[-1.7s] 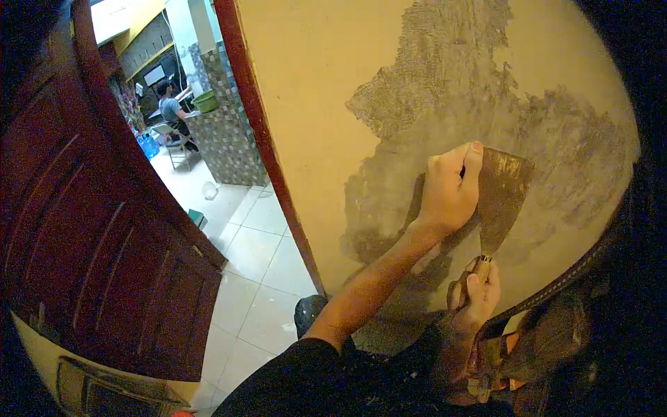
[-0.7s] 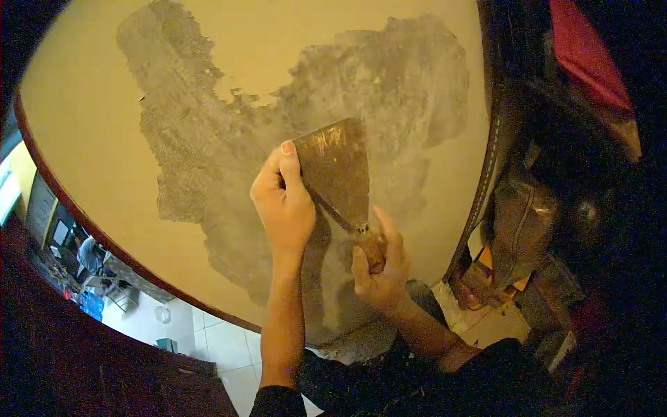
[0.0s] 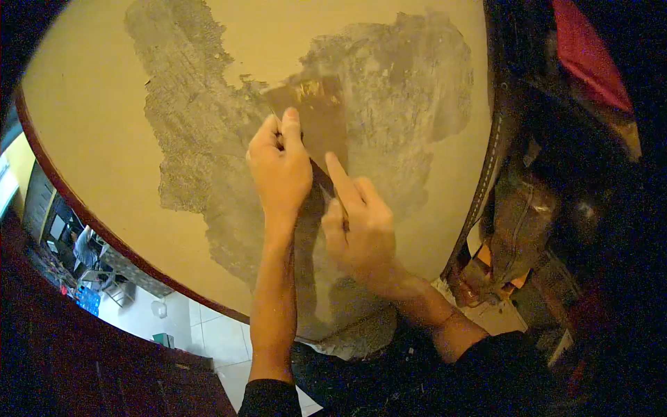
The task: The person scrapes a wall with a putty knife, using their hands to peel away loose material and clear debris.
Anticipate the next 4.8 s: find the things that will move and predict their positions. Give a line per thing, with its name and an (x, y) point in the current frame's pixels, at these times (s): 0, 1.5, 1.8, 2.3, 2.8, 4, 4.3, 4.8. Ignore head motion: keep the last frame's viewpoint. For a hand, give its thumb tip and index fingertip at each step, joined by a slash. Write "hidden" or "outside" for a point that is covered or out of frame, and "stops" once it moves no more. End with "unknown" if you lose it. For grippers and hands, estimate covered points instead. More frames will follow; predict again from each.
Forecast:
wide metal putty knife with wooden handle: (325, 141) (322, 119) (323, 132) (321, 107) (324, 139) (328, 162) (332, 156) (327, 155)
left hand: (288, 108)/(286, 145) (272, 86)/(276, 122) (279, 98)/(286, 132) (273, 70)/(277, 104) (281, 94)/(285, 124) (288, 123)/(295, 160) (301, 126)/(304, 159) (301, 128)/(300, 161)
right hand: (335, 204)/(333, 156) (330, 194)/(323, 145) (328, 204)/(329, 154) (322, 180)/(322, 130) (322, 208)/(327, 155) (342, 227)/(339, 181) (345, 220)/(345, 174) (341, 220)/(340, 174)

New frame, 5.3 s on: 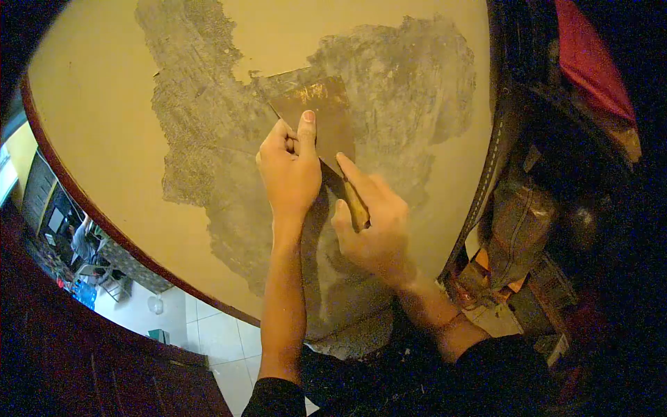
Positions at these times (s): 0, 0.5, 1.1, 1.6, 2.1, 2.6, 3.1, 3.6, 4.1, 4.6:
wide metal putty knife with wooden handle: (332, 140) (337, 121) (332, 103) (330, 117) (321, 151) (305, 122) (302, 137) (299, 142) (300, 135) (302, 145)
left hand: (308, 112)/(303, 149) (309, 89)/(306, 125) (299, 68)/(295, 107) (304, 83)/(295, 122) (286, 119)/(292, 148) (273, 92)/(277, 123) (263, 91)/(264, 124) (258, 94)/(264, 130) (258, 87)/(266, 122) (260, 92)/(269, 117)
right hand: (346, 203)/(345, 157) (349, 184)/(349, 137) (342, 169)/(344, 124) (340, 186)/(343, 138) (347, 212)/(338, 171) (324, 186)/(321, 141) (304, 213)/(309, 152) (294, 221)/(290, 191) (287, 218)/(299, 208) (283, 226)/(298, 216)

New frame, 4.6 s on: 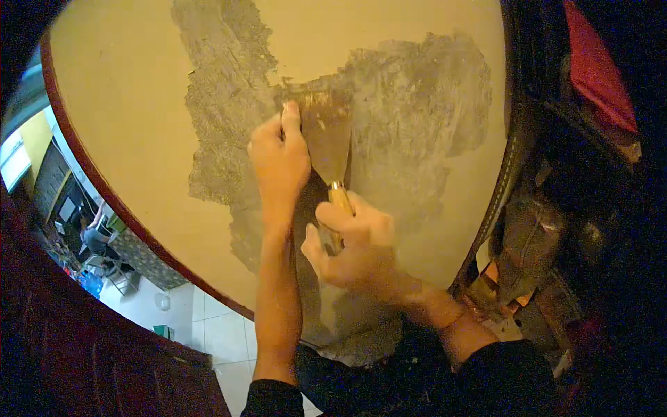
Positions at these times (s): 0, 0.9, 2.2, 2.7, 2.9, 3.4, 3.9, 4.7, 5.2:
wide metal putty knife with wooden handle: (329, 152) (329, 151) (347, 142) (352, 143) (352, 145) (357, 116) (354, 136) (345, 125) (339, 141)
left hand: (290, 100)/(297, 124) (293, 94)/(293, 127) (309, 89)/(314, 121) (313, 85)/(315, 118) (317, 89)/(319, 122) (322, 67)/(323, 99) (316, 78)/(318, 110) (307, 75)/(307, 111) (302, 80)/(301, 112)
right hand: (308, 228)/(322, 219) (308, 224)/(325, 220) (323, 219)/(339, 214) (328, 217)/(340, 208) (331, 217)/(343, 212) (337, 191)/(348, 187) (333, 204)/(345, 201) (325, 206)/(338, 197) (319, 211)/(331, 204)

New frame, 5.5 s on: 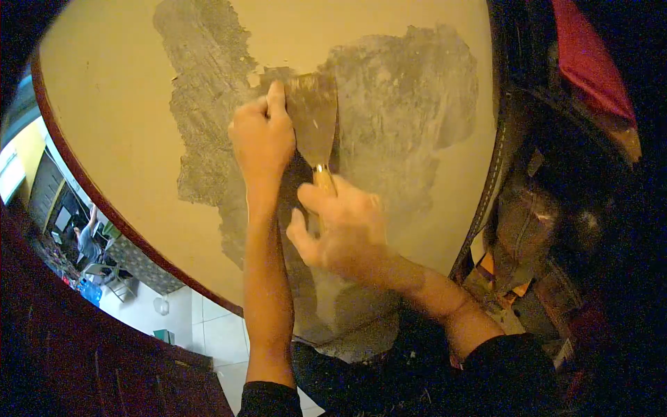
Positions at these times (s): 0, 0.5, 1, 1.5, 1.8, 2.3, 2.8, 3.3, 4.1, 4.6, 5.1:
wide metal putty knife with wooden handle: (315, 136) (297, 137) (308, 140) (331, 118) (350, 118) (360, 126) (365, 124) (363, 135) (358, 323) stops
left hand: (275, 82)/(276, 114) (260, 86)/(264, 119) (267, 84)/(267, 121) (312, 87)/(303, 123) (329, 83)/(322, 125) (332, 93)/(333, 136) (340, 88)/(341, 128) (338, 98)/(337, 137) (352, 317)/(343, 324) (348, 319)/(344, 325) (343, 317)/(338, 324)
right hand: (296, 212)/(308, 204) (280, 221)/(295, 211) (289, 216)/(301, 206) (314, 192)/(324, 185) (328, 193)/(340, 182) (338, 200)/(350, 192) (349, 197)/(359, 188) (348, 206)/(356, 197) (377, 346)/(383, 342) stops

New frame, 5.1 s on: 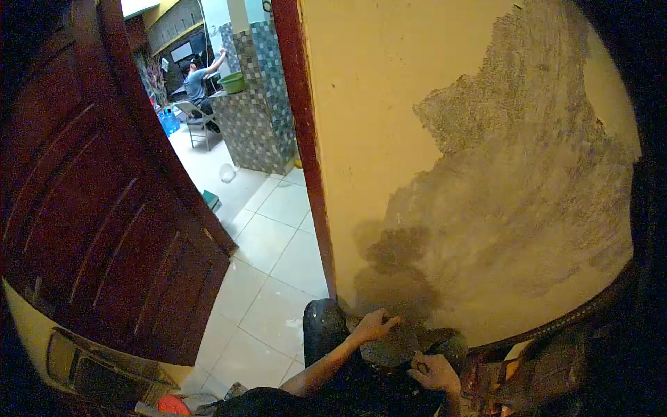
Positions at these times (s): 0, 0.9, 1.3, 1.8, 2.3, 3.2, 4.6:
wide metal putty knife with wooden handle: (406, 340) (407, 338) (407, 338) (409, 339) (412, 339) (419, 331) (419, 329)
left hand: (400, 320)/(387, 320) (394, 317)/(385, 313) (386, 307)/(379, 310) (395, 317)/(391, 323) (400, 315)/(393, 325) (408, 312)/(400, 318) (407, 309)/(400, 317)
right hand: (409, 373)/(417, 369) (411, 371)/(417, 368) (413, 372)/(419, 367) (414, 371)/(421, 367) (416, 370)/(421, 366) (423, 366)/(426, 365) (422, 364)/(427, 363)

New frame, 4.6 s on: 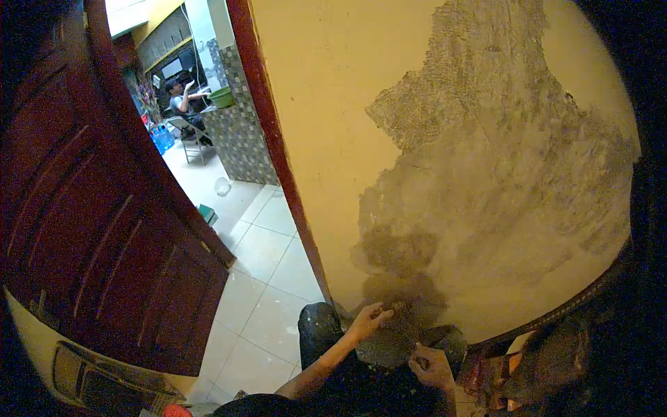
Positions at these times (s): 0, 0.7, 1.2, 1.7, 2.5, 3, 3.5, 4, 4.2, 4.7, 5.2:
left hand: (392, 309)/(386, 317) (393, 313)/(390, 316) (391, 316)/(384, 308) (398, 320)/(388, 329) (407, 323)/(390, 340) (408, 324)/(391, 341) (405, 327)/(391, 343) stops
right hand: (409, 362)/(414, 362) (403, 377)/(411, 363) (407, 372)/(414, 365) stops

